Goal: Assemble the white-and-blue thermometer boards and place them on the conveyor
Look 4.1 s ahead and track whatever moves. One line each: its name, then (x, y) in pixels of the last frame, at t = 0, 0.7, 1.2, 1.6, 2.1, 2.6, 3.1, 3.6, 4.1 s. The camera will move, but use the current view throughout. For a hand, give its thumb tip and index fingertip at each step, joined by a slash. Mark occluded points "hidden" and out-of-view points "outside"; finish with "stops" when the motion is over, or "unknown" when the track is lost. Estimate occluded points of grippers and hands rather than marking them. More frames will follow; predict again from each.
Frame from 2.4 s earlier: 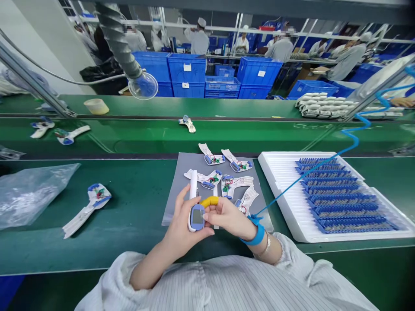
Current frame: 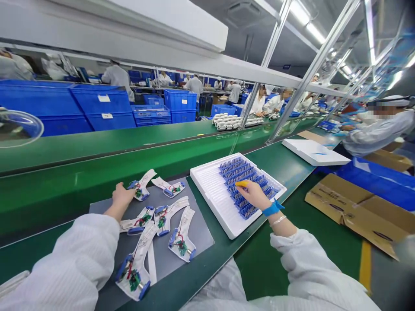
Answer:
white-and-blue thermometer board: (141, 185) (132, 193) (115, 238) (91, 245) (61, 251) (120, 172) (143, 160) stops
white-and-blue thermometer board: (137, 223) (137, 223) (137, 223) (137, 223) (137, 223) (137, 223) (113, 234) (89, 210) (138, 212)
small blue plastic trigger: hidden (196, 199) (154, 230) (150, 220) (142, 219) hidden hidden hidden hidden
left hand: (137, 189)/(122, 184) (134, 204)/(127, 187) (148, 227)/(139, 201) (140, 222)/(131, 202) (140, 223)/(127, 205) (122, 225)/(124, 207) (112, 230)/(117, 213) (83, 221)/(83, 227) (143, 220)/(145, 206)
right hand: (238, 187)/(235, 186) (198, 194)/(197, 195) (151, 221)/(150, 222) (151, 228)/(147, 215) (147, 226)/(146, 218) (150, 169)/(152, 171) (204, 167)/(202, 165) (229, 191)/(230, 193) (152, 212)/(153, 215)

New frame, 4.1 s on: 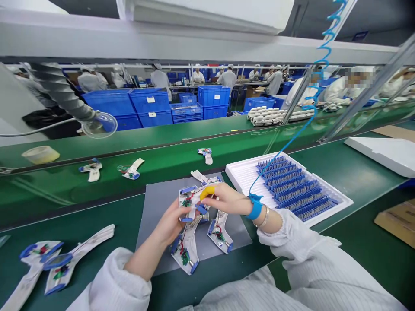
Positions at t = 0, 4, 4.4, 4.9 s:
white-and-blue thermometer board: (193, 199) (198, 145) stops
white-and-blue thermometer board: (206, 179) (188, 171) (183, 180) (178, 211)
left hand: (193, 207)/(193, 195) (186, 176)/(180, 171) (187, 187)/(188, 183) (180, 224)/(178, 204)

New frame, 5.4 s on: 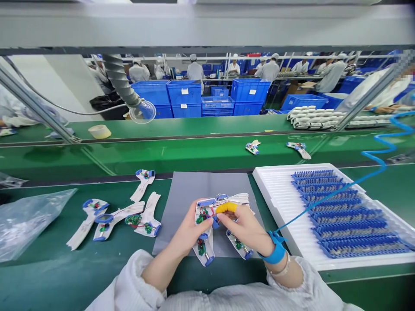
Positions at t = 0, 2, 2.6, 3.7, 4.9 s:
white-and-blue thermometer board: (213, 209) (188, 211) (201, 210) (189, 208) (247, 151)
small blue plastic trigger: (216, 220) (207, 206) (210, 212) hidden hidden
left hand: (213, 217)/(208, 200) (205, 211)/(198, 199) (206, 212)/(201, 202) (196, 210)/(187, 197) (207, 242)/(193, 216)
right hand: (219, 214)/(213, 215) (208, 213)/(202, 206) (213, 217)/(211, 209) (214, 197)/(208, 197) (230, 157)/(232, 155)

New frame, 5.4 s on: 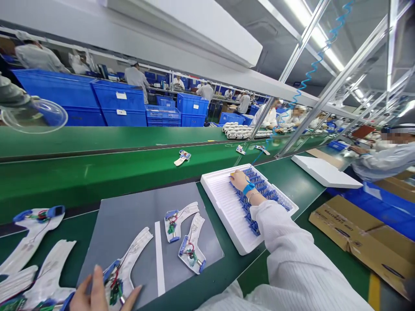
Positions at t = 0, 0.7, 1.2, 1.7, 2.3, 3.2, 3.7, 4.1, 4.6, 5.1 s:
white-and-blue thermometer board: (124, 270) (121, 248) (104, 274) (97, 275) (95, 273) (107, 272) (109, 272) (109, 269) (144, 192) (119, 211)
small blue plastic trigger: hidden (198, 190) (144, 252) (143, 247) (144, 244) (143, 247) (142, 247) (143, 250) hidden hidden
left hand: (131, 279)/(93, 262) (133, 252)/(116, 237) (141, 254)/(126, 229) (132, 252)/(117, 231) (133, 251)/(118, 231) (137, 254)/(125, 238) (139, 255)/(124, 242) (136, 252)/(122, 242) (133, 246)/(128, 239) (131, 244)/(129, 235)
right hand: (229, 177)/(230, 174) (200, 189)/(197, 185) (149, 245)/(139, 243) (147, 252)/(140, 242) (146, 253)/(139, 243) (146, 255)/(150, 242) (146, 257)/(147, 243) (148, 253)/(145, 238) (160, 193)/(161, 189) (151, 208)/(145, 202)

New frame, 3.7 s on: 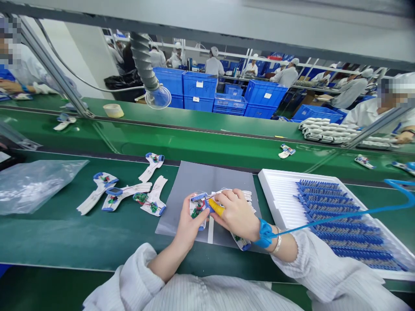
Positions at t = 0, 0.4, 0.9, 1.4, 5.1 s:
white-and-blue thermometer board: (202, 205) (201, 204) (214, 166) (202, 172) (341, 153)
left hand: (207, 208)/(197, 195) (206, 206)/(196, 195) (202, 201)/(197, 195) (205, 198)/(201, 192) (186, 238)/(190, 234)
right hand: (211, 213)/(212, 204) (212, 211)/(211, 200) (223, 172)/(224, 169) (220, 180)/(215, 174) (257, 227)/(253, 216)

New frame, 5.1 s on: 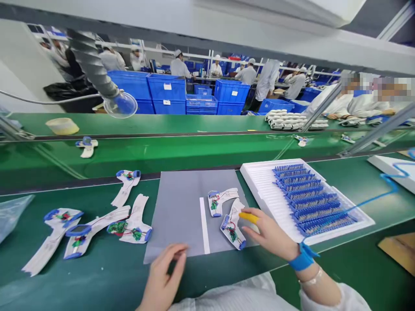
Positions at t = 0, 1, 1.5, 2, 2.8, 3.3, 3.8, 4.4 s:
white-and-blue thermometer board: (220, 200) (179, 210) (153, 212) (170, 221) (174, 226) outside (126, 227) (184, 223)
small blue plastic trigger: hidden hidden hidden (200, 210) (187, 223) (189, 219) (191, 215) (190, 225)
left hand: (180, 258)/(184, 250) (180, 213)/(161, 197) (160, 223)/(140, 200) (180, 226)/(157, 202) (174, 228)/(160, 204) outside (121, 232)/(118, 212) (188, 233)/(171, 202)

